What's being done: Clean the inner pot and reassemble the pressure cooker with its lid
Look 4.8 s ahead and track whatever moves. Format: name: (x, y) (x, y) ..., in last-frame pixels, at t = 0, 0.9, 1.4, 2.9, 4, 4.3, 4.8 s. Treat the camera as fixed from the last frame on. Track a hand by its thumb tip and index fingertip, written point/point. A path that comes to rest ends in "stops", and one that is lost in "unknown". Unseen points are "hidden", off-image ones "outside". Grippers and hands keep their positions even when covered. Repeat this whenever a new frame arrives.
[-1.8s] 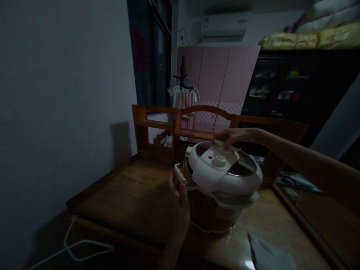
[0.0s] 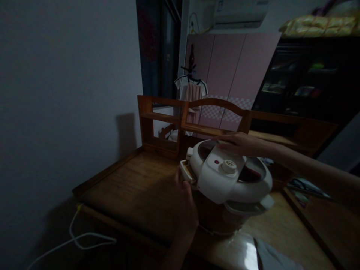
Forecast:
white pressure cooker lid: (231, 168) (230, 168) (229, 166) (230, 163) (229, 163) (229, 165) (236, 151)
left hand: (184, 182)/(179, 169) (193, 174)/(186, 159) (190, 173)/(184, 161) (200, 184)/(182, 159) (187, 143)/(191, 145) (200, 142)/(200, 147) (207, 124)/(204, 135)
right hand: (220, 145)/(211, 141) (219, 145)/(214, 139) (221, 141)/(220, 142) (223, 141)/(221, 139) (223, 142)/(220, 139) (222, 143)/(219, 139) (232, 131)/(229, 132)

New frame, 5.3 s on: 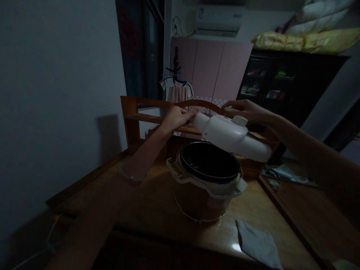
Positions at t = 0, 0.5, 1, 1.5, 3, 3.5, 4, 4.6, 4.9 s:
white pressure cooker lid: (232, 135) (218, 152) (213, 157) (212, 160) (211, 161) (212, 163) stops
right hand: (227, 112)/(222, 112) (209, 133)/(206, 129) (205, 140)/(202, 136) (204, 142)/(200, 138) (203, 204)/(238, 196) unknown

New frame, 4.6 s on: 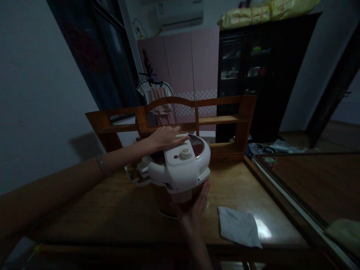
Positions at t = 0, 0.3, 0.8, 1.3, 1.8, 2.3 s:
left hand: (189, 139)/(177, 135) (188, 138)/(176, 134) (186, 140)/(177, 135) (186, 140)/(177, 135) (183, 141)/(178, 136) (181, 142)/(177, 138)

